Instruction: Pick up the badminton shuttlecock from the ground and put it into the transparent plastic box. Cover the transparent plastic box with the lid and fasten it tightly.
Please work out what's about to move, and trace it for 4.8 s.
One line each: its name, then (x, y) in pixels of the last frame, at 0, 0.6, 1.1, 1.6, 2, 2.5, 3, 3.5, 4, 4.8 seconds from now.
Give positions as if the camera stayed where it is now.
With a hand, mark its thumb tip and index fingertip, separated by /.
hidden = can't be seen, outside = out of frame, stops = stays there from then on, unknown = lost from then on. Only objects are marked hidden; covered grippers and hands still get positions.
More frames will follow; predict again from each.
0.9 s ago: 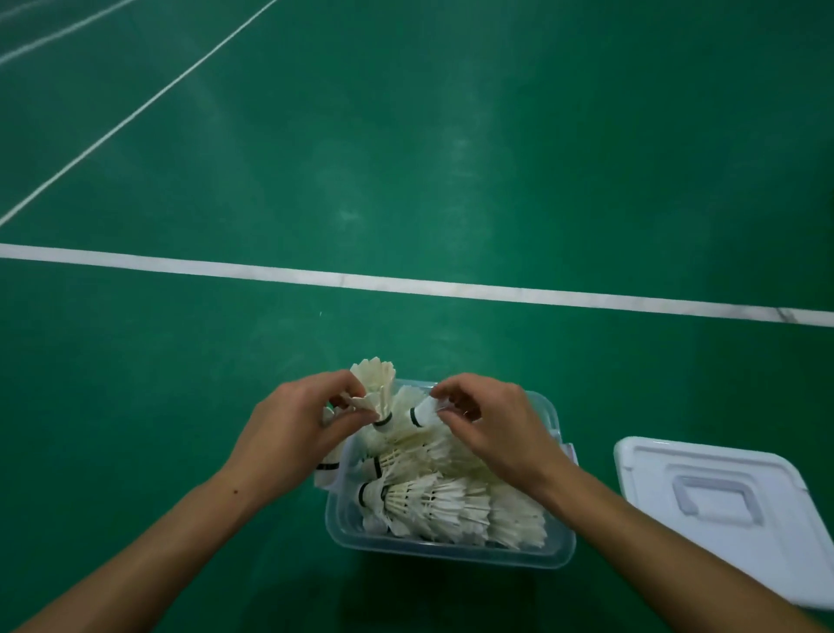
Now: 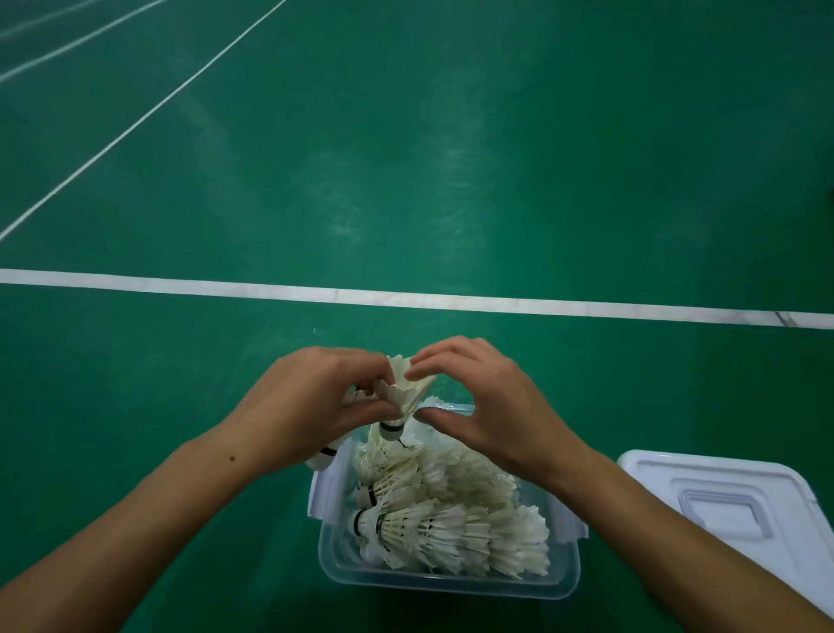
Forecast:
cream feather shuttlecock: (401, 397) (486, 408) (462, 423) (465, 422) (465, 426) (465, 426) (465, 421) (477, 435) (478, 435) (488, 433)
off-white feather shuttlecock: (327, 449) hidden hidden hidden (370, 458) (491, 391) (510, 422) (512, 437) (519, 440) (528, 442)
bright white shuttlecock: (421, 431) (421, 425) (428, 437) (425, 431) (429, 430) (427, 431) (425, 432) (436, 432) (446, 432) (447, 437)
left hand: (399, 408)/(387, 392) (405, 437)/(405, 404) (418, 429)/(422, 411) (411, 433)/(416, 388) (414, 434)/(411, 384) (490, 405)/(477, 336) (462, 441)/(452, 412) (469, 438)/(460, 426) (469, 448)/(442, 423) (743, 482)/(683, 424)
right hand: (417, 414)/(413, 375) (501, 434)/(500, 421) (469, 437)/(461, 446) (458, 442)/(458, 433) (509, 418)/(507, 395) (508, 424)/(508, 410) (521, 441)/(529, 449) (507, 446)/(533, 463) (513, 455)/(538, 446) (781, 474)/(800, 463)

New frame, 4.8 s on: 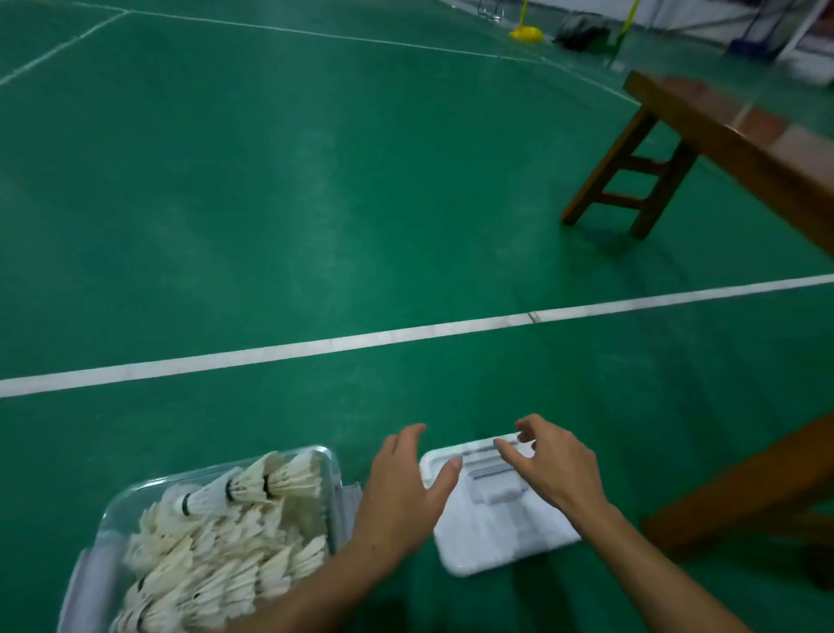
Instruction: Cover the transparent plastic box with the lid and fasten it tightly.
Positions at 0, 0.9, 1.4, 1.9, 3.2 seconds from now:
white plastic lid with handle: (504, 500) (460, 429) (148, 526) (225, 553) (234, 549)
left hand: (455, 456)/(424, 422) (395, 437)/(377, 389) (7, 561)/outside (108, 573)/(89, 546) (114, 583)/(98, 588)
right hand: (498, 439)/(516, 427) (547, 435)/(543, 411) (279, 455)/(273, 421) (325, 510)/(329, 486) (325, 505)/(351, 492)

